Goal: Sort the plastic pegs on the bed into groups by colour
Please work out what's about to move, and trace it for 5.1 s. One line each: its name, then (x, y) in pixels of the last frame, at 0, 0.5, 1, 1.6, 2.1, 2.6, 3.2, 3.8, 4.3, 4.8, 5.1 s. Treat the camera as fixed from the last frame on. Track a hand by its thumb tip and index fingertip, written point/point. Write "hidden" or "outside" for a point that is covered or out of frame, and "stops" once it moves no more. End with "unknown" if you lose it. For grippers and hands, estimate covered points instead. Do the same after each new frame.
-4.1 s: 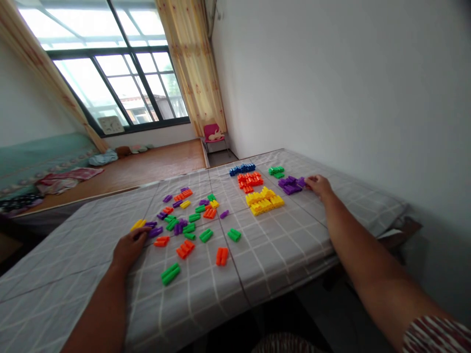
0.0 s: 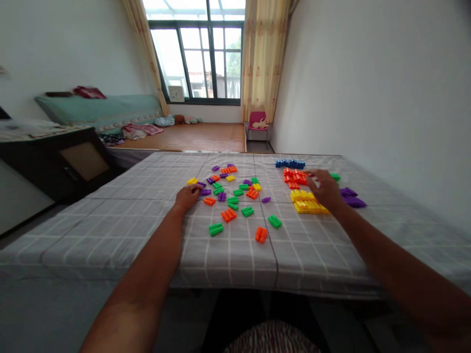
purple peg: (222, 197) (222, 197) (234, 186) (376, 190) (359, 197) (362, 199) (371, 200) (362, 202) hidden hidden hidden
right hand: (308, 180)/(303, 175) (229, 195)/(221, 196) (238, 191)/(239, 187) (375, 190)/(379, 193) (362, 195)/(365, 196) (362, 196)/(365, 202) (375, 197)/(372, 197) (372, 190)/(369, 190) (353, 186)/(340, 192) (352, 186)/(340, 185) (341, 187)/(333, 188)

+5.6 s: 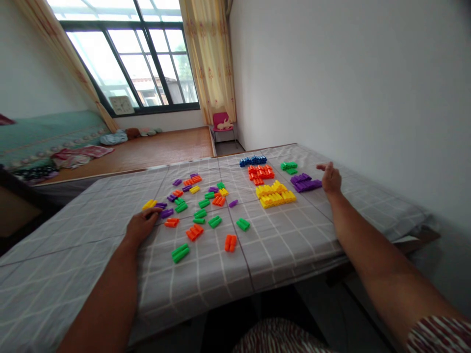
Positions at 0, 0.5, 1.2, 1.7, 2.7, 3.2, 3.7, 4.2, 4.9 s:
purple peg: (171, 198) (171, 198) (173, 200) (167, 214) (182, 205) (187, 198) (274, 171) (321, 175) (324, 175)
purple peg: (167, 213) (167, 213) (167, 213) (167, 213) (167, 213) (172, 212) (168, 208) (285, 174) (323, 171)
left hand: (159, 213)/(161, 210) (160, 215)/(166, 211) (153, 214)/(161, 208) (153, 214)/(160, 208) (160, 214)/(169, 208) (170, 218)/(181, 205) (170, 212)/(173, 205) (280, 179)/(281, 174) (318, 176)/(316, 169)
right hand: (332, 164)/(318, 167) (256, 174)/(251, 174) (172, 204)/(172, 200) (180, 211)/(165, 218) (174, 205)/(187, 203) (186, 210)/(182, 203) (273, 178)/(269, 169) (321, 177)/(318, 173) (324, 180)/(321, 175)

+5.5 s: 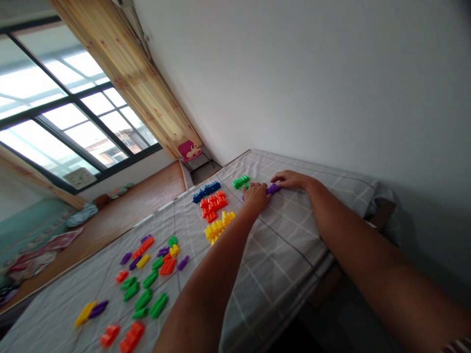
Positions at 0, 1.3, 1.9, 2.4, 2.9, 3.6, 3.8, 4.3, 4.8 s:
purple peg: (163, 252) (163, 252) (169, 253) (176, 249) (168, 250) (271, 167) (276, 173) (274, 184) (273, 187)
purple peg: (135, 263) (135, 263) (135, 263) (144, 263) (139, 271) (183, 217) (229, 202) (264, 191) (262, 193)
left hand: (270, 195)/(267, 190) (98, 314)/(108, 300) (126, 283)/(135, 270) (145, 269)/(151, 261) (141, 271)/(142, 268) (184, 220)/(186, 212) (229, 207)/(231, 197) (264, 196)/(263, 187) (264, 197)/(262, 188)

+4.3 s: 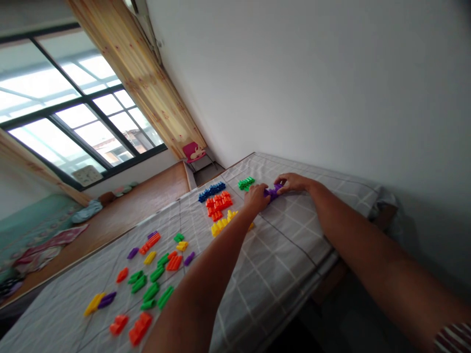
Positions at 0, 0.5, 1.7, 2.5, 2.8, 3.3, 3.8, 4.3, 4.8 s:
purple peg: (152, 234) (152, 234) (152, 234) (152, 234) (155, 242) (142, 247) (147, 266) (166, 239) (215, 207)
purple peg: (107, 300) (107, 300) (107, 300) (107, 300) (107, 300) (107, 300) (127, 315) (122, 290) (169, 246)
purple peg: (132, 253) (132, 253) (132, 253) (132, 253) (132, 253) (132, 253) (155, 260) (175, 255) (175, 255)
yellow double peg: (94, 304) (94, 304) hidden (97, 307) (101, 306) (113, 308) stops
left hand: (269, 197)/(267, 188) (269, 197)/(267, 189) (112, 297)/(119, 287) (99, 307)/(107, 292) (107, 303)/(111, 293) (116, 297)/(127, 293) (132, 322)/(142, 307) (128, 290)/(137, 278) (173, 255)/(175, 237)
right hand: (278, 194)/(275, 186) (279, 196)/(273, 186) (259, 177)/(256, 173) (155, 245)/(155, 243) (149, 248)/(154, 241) (146, 254)/(142, 252) (152, 269)/(150, 268) (163, 250)/(167, 240) (217, 218)/(211, 205)

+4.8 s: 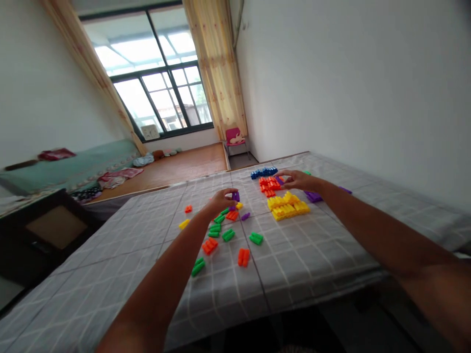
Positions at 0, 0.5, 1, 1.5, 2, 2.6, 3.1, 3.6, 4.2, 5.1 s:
purple peg: (280, 180) (341, 166) (338, 182) (335, 185) hidden hidden hidden hidden hidden hidden
purple peg: (235, 196) (289, 183) (318, 185) (319, 187) hidden hidden hidden hidden hidden hidden
yellow peg: (239, 205) (239, 205) (239, 205) (239, 205) (239, 205) (239, 205) (239, 205) (246, 202) (294, 203) hidden
left hand: (239, 204)/(239, 193) (289, 190)/(293, 181) (321, 190)/(320, 182) (322, 193)/(319, 185) (264, 182)/(263, 180) (197, 222)/(200, 220) (184, 235)/(188, 230) (187, 236)/(189, 232) (193, 231)/(194, 228) (179, 228)/(185, 224)
right hand: (282, 189)/(274, 178) (337, 170)/(337, 167) (341, 188)/(333, 180) (337, 190)/(328, 184) (358, 164)/(350, 169) (324, 166)/(319, 157) (242, 208)/(233, 204) (247, 209)/(243, 200) (293, 212)/(287, 204) (236, 213)/(232, 211)

